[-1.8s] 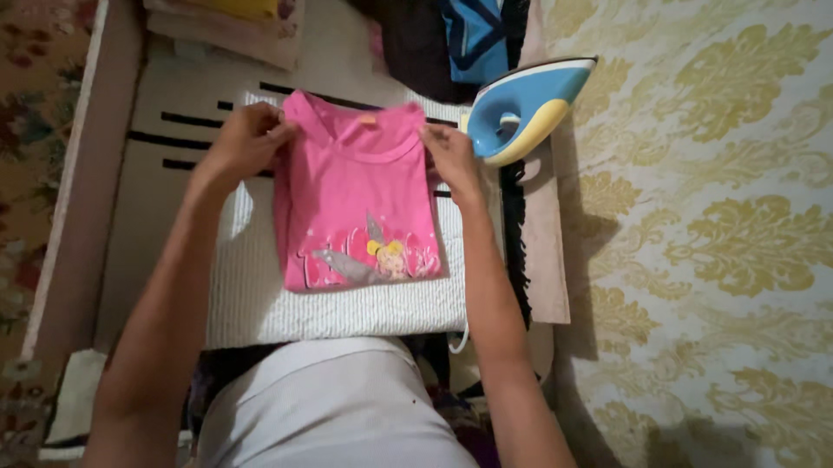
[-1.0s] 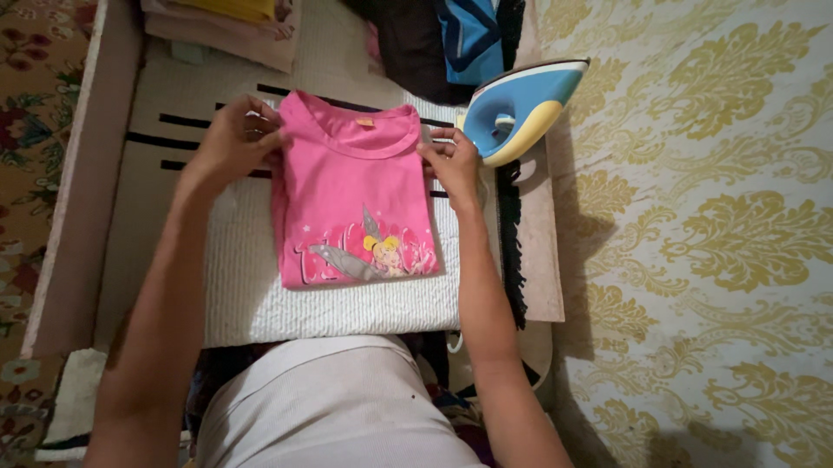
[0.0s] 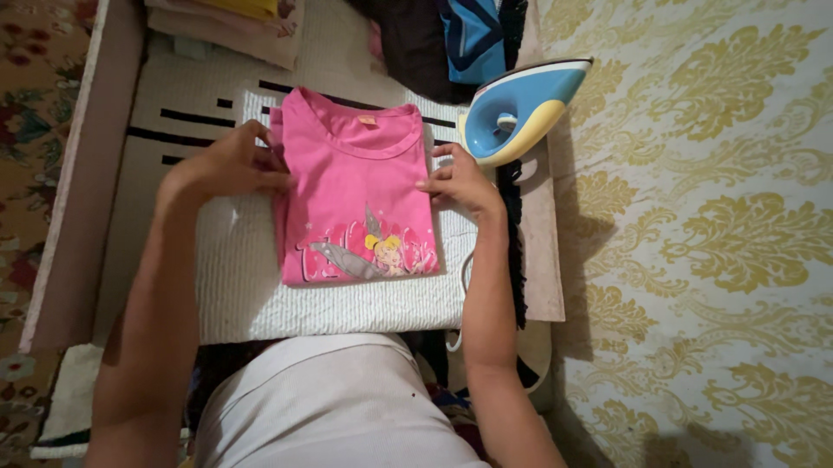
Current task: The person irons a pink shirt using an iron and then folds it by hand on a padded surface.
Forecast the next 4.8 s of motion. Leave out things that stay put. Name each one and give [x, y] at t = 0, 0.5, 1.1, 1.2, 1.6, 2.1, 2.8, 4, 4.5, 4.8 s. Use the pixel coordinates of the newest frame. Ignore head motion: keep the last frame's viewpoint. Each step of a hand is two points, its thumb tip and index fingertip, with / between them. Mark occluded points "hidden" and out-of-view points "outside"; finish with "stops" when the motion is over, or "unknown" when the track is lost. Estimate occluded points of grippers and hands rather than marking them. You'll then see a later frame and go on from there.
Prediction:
pink printed shirt: [357, 191] [357, 189] [355, 187] [355, 187] [355, 187] [355, 187] [357, 191] [346, 193] [347, 164] [349, 164]
left hand: [292, 181]/[271, 145] [301, 202]/[277, 162] [337, 190]/[322, 148] [321, 174]/[300, 125] [340, 173]/[331, 127] [340, 138]/[330, 94] [319, 177]/[273, 161] [279, 219]/[286, 214] [290, 144]/[272, 155] [338, 158]/[342, 116]
right hand: [420, 186]/[434, 156] [416, 217]/[433, 181] [366, 211]/[403, 160] [374, 196]/[419, 152] [359, 186]/[388, 136] [356, 157]/[385, 112] [398, 175]/[438, 143] [416, 206]/[403, 203] [418, 169]/[418, 169] [346, 165]/[357, 127]

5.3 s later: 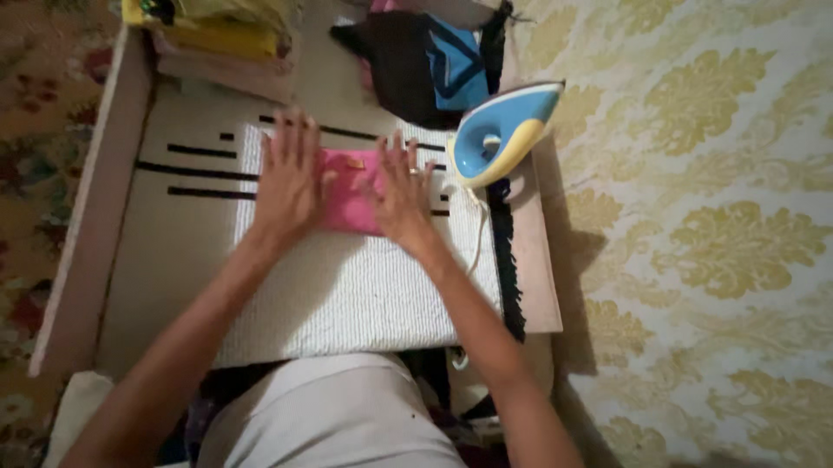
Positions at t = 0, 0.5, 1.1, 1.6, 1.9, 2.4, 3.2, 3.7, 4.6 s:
pink printed shirt: [346, 186] [346, 186] [383, 131] [346, 170] [319, 176] stops
blue and yellow iron: [501, 135] [501, 135] [504, 127] [455, 158] [359, 179] [347, 174] [327, 139] [366, 197] [368, 143]
left hand: [334, 169]/[312, 120] [339, 223]/[361, 178] [364, 137]/[363, 140] [336, 167]/[325, 129] [316, 163]/[311, 127] [312, 156]/[306, 124] [301, 150]/[290, 118] [330, 173]/[324, 134] [343, 203]/[325, 145]
right hand: [354, 182]/[378, 135] [371, 235]/[388, 177] [466, 161]/[487, 150] [465, 174]/[466, 154] [367, 165]/[366, 128] [349, 209]/[384, 143] [330, 161]/[357, 101] [383, 221]/[406, 168] [377, 165]/[406, 116]

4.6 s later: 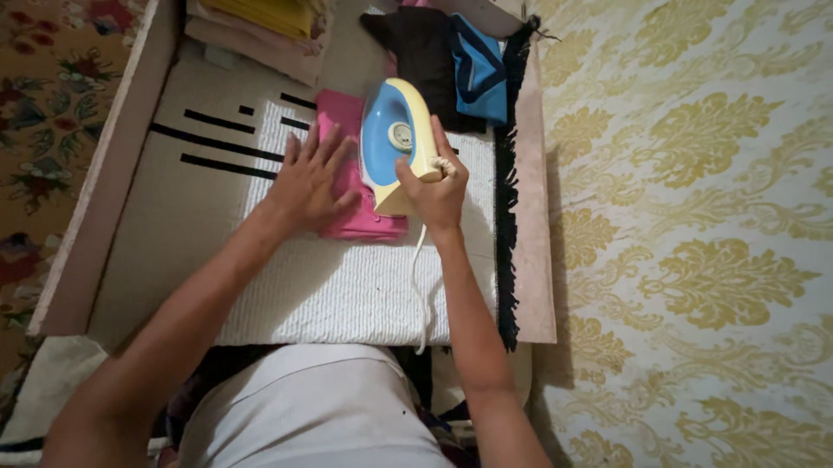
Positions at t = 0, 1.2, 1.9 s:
blue and yellow iron: [397, 143] [350, 136] [378, 153]
left hand: [358, 198]/[347, 139] [306, 128]/[309, 105] [336, 179]/[332, 132]
right hand: [400, 165]/[434, 122] [346, 158]/[381, 100] [379, 177]/[413, 124]

